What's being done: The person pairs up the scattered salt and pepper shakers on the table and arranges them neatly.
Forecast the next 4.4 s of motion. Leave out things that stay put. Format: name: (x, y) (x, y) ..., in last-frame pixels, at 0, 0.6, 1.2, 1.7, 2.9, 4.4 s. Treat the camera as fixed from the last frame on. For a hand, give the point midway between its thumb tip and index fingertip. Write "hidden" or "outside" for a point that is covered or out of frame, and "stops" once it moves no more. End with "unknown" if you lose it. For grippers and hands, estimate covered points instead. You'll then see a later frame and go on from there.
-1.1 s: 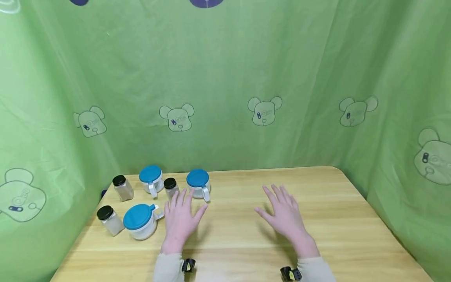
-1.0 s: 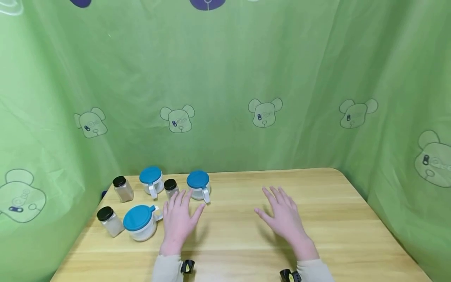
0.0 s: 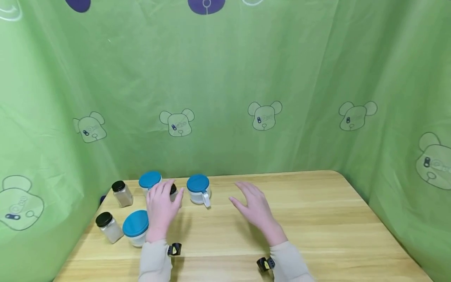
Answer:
left hand: (191, 183) (187, 179) (186, 184) (182, 187) (184, 192) (187, 189)
right hand: (244, 189) (226, 185) (212, 184) stops

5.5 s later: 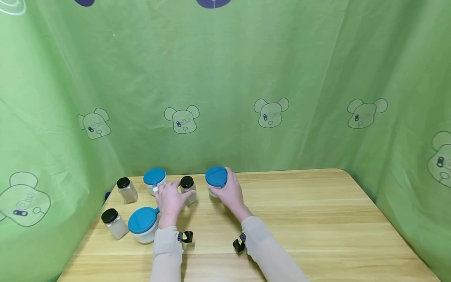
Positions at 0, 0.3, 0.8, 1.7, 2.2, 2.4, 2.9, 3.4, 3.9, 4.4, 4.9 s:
glass shaker with black lid: (188, 190) (191, 188) (196, 187) (207, 187) (213, 188) (216, 189) (224, 192) (233, 194) (239, 195) (246, 199) (253, 203)
white seasoning pot with blue lid: (217, 181) (222, 181) (229, 183) (242, 184) (248, 186) (251, 187) (260, 187) (270, 189) (279, 190) (285, 190) (292, 192)
left hand: (200, 185) (202, 184) (207, 184) (218, 184) (224, 185) (227, 185) (235, 188) (244, 191) (250, 192) (257, 196) (264, 200)
right hand: (228, 176) (233, 176) (241, 178) (253, 179) (259, 181) (262, 182) (271, 183) (281, 184) (290, 184) (297, 184) (303, 186)

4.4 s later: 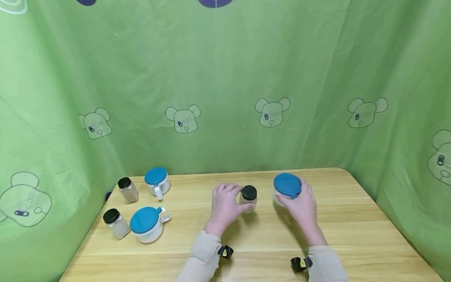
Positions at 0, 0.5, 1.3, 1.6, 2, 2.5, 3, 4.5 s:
glass shaker with black lid: (248, 198) (255, 202) (267, 202) (272, 202) (278, 202) (284, 202) (292, 201) (304, 201)
white seasoning pot with blue lid: (287, 190) (293, 191) (305, 194) (311, 196) (317, 198) (327, 199) (332, 201) hidden
left hand: (259, 195) (266, 199) (278, 199) (283, 200) (288, 199) (295, 199) (303, 198) (317, 198)
right hand: (298, 183) (305, 185) (316, 189) (322, 190) (328, 192) (339, 194) (344, 195) unknown

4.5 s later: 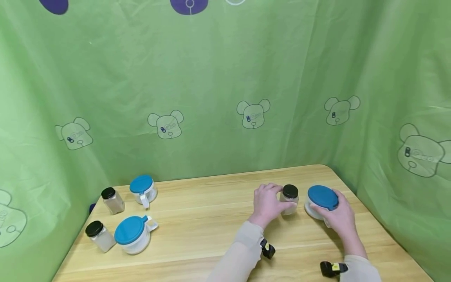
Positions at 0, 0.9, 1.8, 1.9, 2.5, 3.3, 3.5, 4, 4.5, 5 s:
glass shaker with black lid: (288, 199) (297, 199) (300, 201) stops
left hand: (300, 195) (308, 196) (311, 197) (311, 198) (311, 199) (311, 199) (311, 200) (310, 199) (307, 196) (303, 196)

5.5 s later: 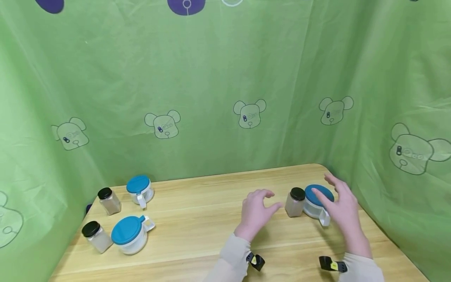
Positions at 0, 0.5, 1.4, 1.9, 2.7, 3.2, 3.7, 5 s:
left hand: (288, 198) (273, 201) (255, 203) (245, 204) (230, 209) (220, 209) (210, 211) (167, 201)
right hand: (329, 180) (314, 183) (292, 189) (282, 193) (262, 204) (250, 212) (235, 218) (201, 213)

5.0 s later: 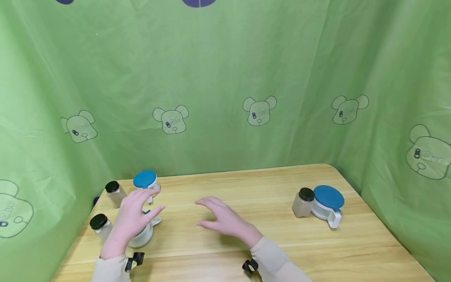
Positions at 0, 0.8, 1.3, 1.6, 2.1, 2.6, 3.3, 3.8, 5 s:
left hand: (174, 198) (138, 196) (121, 199) (116, 203) (114, 215) (115, 219) (115, 215) stops
right hand: (208, 210) (183, 216) (171, 218) (166, 221) (162, 222) (162, 220) (155, 217) (153, 218) (146, 218)

